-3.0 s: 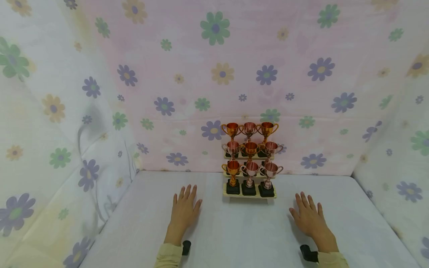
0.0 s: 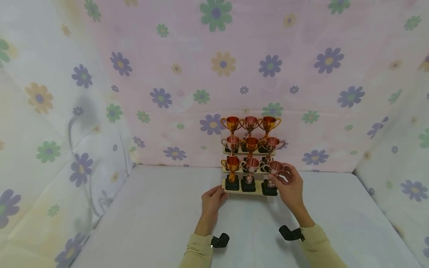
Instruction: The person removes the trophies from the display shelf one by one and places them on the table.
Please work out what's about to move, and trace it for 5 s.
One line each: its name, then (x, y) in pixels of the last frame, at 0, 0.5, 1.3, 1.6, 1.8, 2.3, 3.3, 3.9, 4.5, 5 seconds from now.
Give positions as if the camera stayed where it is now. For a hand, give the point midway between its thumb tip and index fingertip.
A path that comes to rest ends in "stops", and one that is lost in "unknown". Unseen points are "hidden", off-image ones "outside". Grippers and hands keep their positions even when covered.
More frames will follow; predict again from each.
rose-gold trophy with black base: (272, 177) (295, 184) (287, 166) stops
right hand: (271, 170) (294, 178) (285, 159) (283, 161) (284, 161) (284, 162) (271, 189) (256, 170) (246, 163) (248, 166)

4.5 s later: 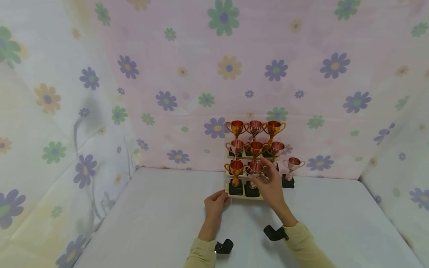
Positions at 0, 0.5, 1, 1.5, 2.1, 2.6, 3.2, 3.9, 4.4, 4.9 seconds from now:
rose-gold trophy with black base: (253, 179) (256, 180) (274, 189) (309, 197) (320, 180) (314, 174) stops
right hand: (250, 167) (252, 170) (271, 181) (309, 191) (319, 171) (312, 166) (310, 169) (290, 203) (256, 185) (239, 171)

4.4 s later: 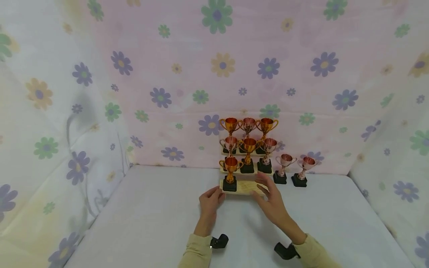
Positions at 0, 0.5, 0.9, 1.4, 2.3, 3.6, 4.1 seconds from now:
gold trophy with black base: (230, 174) (230, 174) (230, 174) (229, 174) (240, 180) (325, 187) (327, 177)
right hand: (249, 181) (233, 168) (226, 165) (225, 163) (235, 171) (324, 180) (327, 169)

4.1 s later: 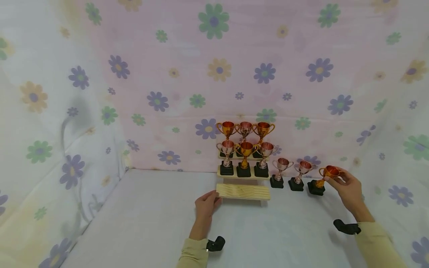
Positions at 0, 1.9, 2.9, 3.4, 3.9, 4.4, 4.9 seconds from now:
rose-gold trophy with black base: (263, 159) (263, 159) (263, 159) (263, 159) (263, 160) (263, 160) (272, 171)
right hand: (323, 173) (308, 203) (269, 162) (265, 155) (260, 148) (261, 149) (273, 162)

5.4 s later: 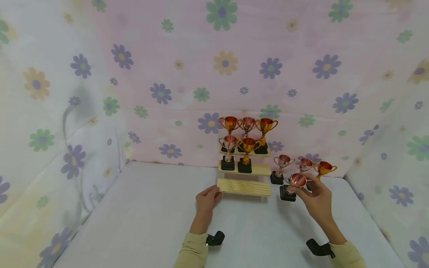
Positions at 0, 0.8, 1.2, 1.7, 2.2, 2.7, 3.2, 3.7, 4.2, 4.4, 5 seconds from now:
rose-gold trophy with black base: (293, 187) (288, 184) stops
right hand: (292, 181) (286, 175) (283, 175) (283, 175) (283, 180) (275, 206) (264, 170) (256, 152) (247, 145) (245, 143) (242, 147)

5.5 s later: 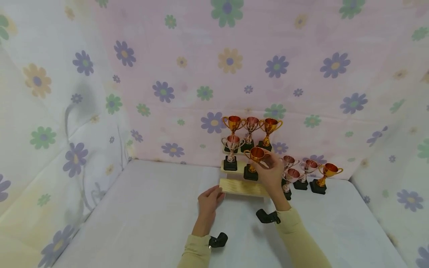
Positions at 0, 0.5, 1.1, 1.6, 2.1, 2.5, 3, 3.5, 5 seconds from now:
gold trophy with black base: (253, 163) (269, 194) (309, 204) (308, 189) stops
right hand: (251, 155) (266, 189) (307, 197) (307, 180) (305, 178) (306, 178) (307, 196) (278, 210) (233, 141)

